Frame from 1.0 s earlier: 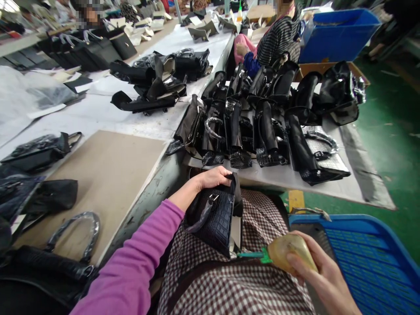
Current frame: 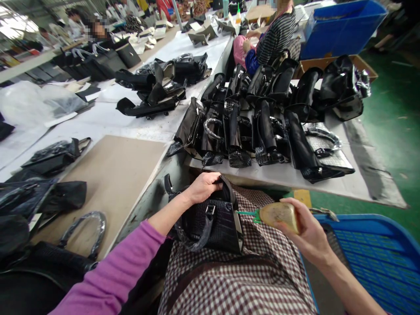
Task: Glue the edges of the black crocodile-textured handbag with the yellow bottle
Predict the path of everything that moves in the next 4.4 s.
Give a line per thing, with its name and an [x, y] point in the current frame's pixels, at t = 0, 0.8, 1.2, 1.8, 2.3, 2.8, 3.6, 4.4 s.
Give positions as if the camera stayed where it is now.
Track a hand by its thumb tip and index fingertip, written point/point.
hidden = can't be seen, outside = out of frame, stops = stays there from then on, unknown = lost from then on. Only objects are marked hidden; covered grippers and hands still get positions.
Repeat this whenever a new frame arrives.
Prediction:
black crocodile-textured handbag: [210, 220] [210, 221] [207, 228] [198, 236] [189, 246] [187, 248] [183, 254] [181, 257]
yellow glue bottle with green nozzle: [279, 217] [281, 230] [283, 235] [286, 236] [283, 235] [279, 231] [273, 227] [277, 233]
left hand: [225, 186]/[226, 189] [226, 187]/[225, 190] [223, 195]/[228, 199] [206, 228]/[219, 228] [200, 252]/[214, 250] [200, 257]/[213, 253] [201, 271]/[208, 264] [195, 279]/[206, 268]
right hand: [276, 220]/[281, 203] [275, 231]/[277, 215] [280, 235]/[281, 220] [285, 235]/[288, 224] [282, 235]/[282, 220] [278, 234]/[280, 219] [272, 231]/[275, 215] [273, 230]/[278, 218]

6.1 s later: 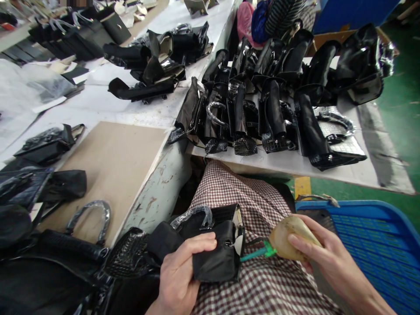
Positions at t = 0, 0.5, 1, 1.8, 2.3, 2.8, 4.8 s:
black crocodile-textured handbag: [188, 245] [189, 244] [190, 243] [190, 241] [194, 236] [207, 182] hidden
yellow glue bottle with green nozzle: [291, 239] [289, 234] [290, 234] [290, 234] [327, 228] [355, 236] hidden
left hand: [200, 259]/[216, 253] [199, 258]/[216, 253] [202, 257]/[218, 253] [203, 251]/[218, 248] [199, 225]/[211, 225] [171, 156]/[178, 155] unknown
right hand: [289, 233]/[284, 226] [287, 230]/[288, 219] [288, 232]/[292, 217] [288, 231]/[290, 218] [337, 227]/[315, 214] [377, 235]/[335, 216] unknown

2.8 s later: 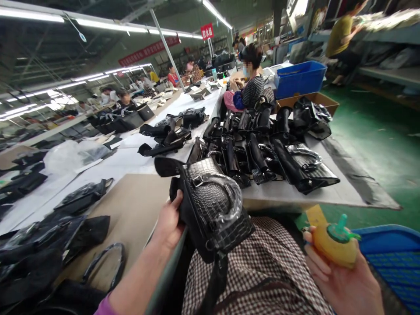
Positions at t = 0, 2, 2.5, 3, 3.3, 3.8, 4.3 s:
black crocodile-textured handbag: [210, 210] hidden [205, 233] [216, 250] [217, 254] [217, 255] [218, 260]
yellow glue bottle with green nozzle: [335, 245] hidden hidden [306, 231] [295, 227] [288, 223] [293, 234]

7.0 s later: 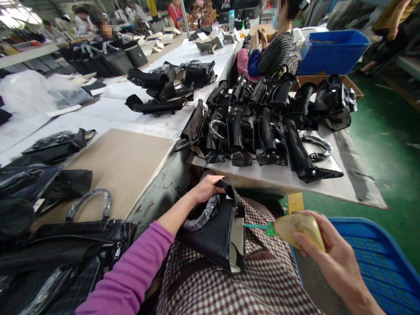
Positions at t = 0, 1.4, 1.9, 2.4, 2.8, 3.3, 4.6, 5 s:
black crocodile-textured handbag: [211, 229] [206, 206] [198, 221] [196, 221] [196, 222] [195, 224] [182, 243] [180, 247]
yellow glue bottle with green nozzle: [297, 232] [304, 229] [274, 221] [261, 209] [260, 212] [266, 215] [268, 228] [271, 231]
left hand: [233, 194]/[228, 192] [213, 191]/[223, 190] [200, 208]/[209, 206] [202, 208]/[210, 206] [202, 208]/[210, 205] [197, 218]/[209, 214] [193, 252]/[210, 245] [195, 255]/[209, 250]
right hand: [296, 232]/[300, 216] [302, 226]/[304, 219] [272, 222]/[276, 208] [259, 213]/[262, 197] [258, 216]/[258, 201] [263, 216]/[264, 202] [267, 230]/[268, 216] [269, 233]/[268, 219]

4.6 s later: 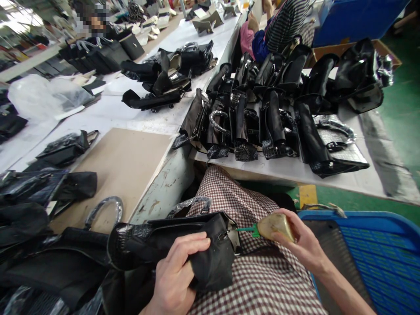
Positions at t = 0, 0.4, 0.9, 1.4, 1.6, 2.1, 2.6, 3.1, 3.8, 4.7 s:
black crocodile-textured handbag: [180, 249] [178, 254] [176, 259] [174, 262] [174, 261] [175, 261] [191, 227] [188, 180] [189, 202] [186, 195]
yellow glue bottle with green nozzle: [276, 228] [279, 232] [278, 228] [278, 230] [278, 233] [277, 228] [315, 227] [328, 221] [296, 211] [271, 200]
left hand: [193, 258]/[210, 252] [194, 262]/[209, 257] [195, 271]/[209, 268] [198, 277]/[209, 273] [199, 277]/[210, 273] [197, 274]/[211, 269] [190, 222]/[204, 216] [192, 176]/[208, 168] [200, 207]/[213, 208] [203, 205]/[210, 207]
right hand: [274, 231]/[276, 215] [276, 234]/[275, 219] [275, 230]/[277, 215] [275, 230]/[276, 216] [274, 233]/[275, 218] [275, 231]/[279, 215] [322, 221]/[310, 218] [341, 218]/[328, 209] [295, 208]/[298, 203] [270, 200]/[277, 191]

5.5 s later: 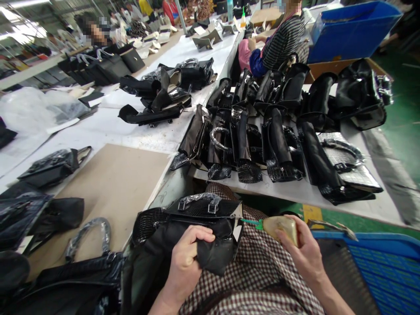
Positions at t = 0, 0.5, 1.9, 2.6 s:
yellow glue bottle with green nozzle: [280, 230] [284, 233] [283, 236] [284, 246]
right hand: [279, 231]/[286, 220] [282, 231]/[288, 222] [282, 234]/[287, 227] [283, 242]/[283, 236]

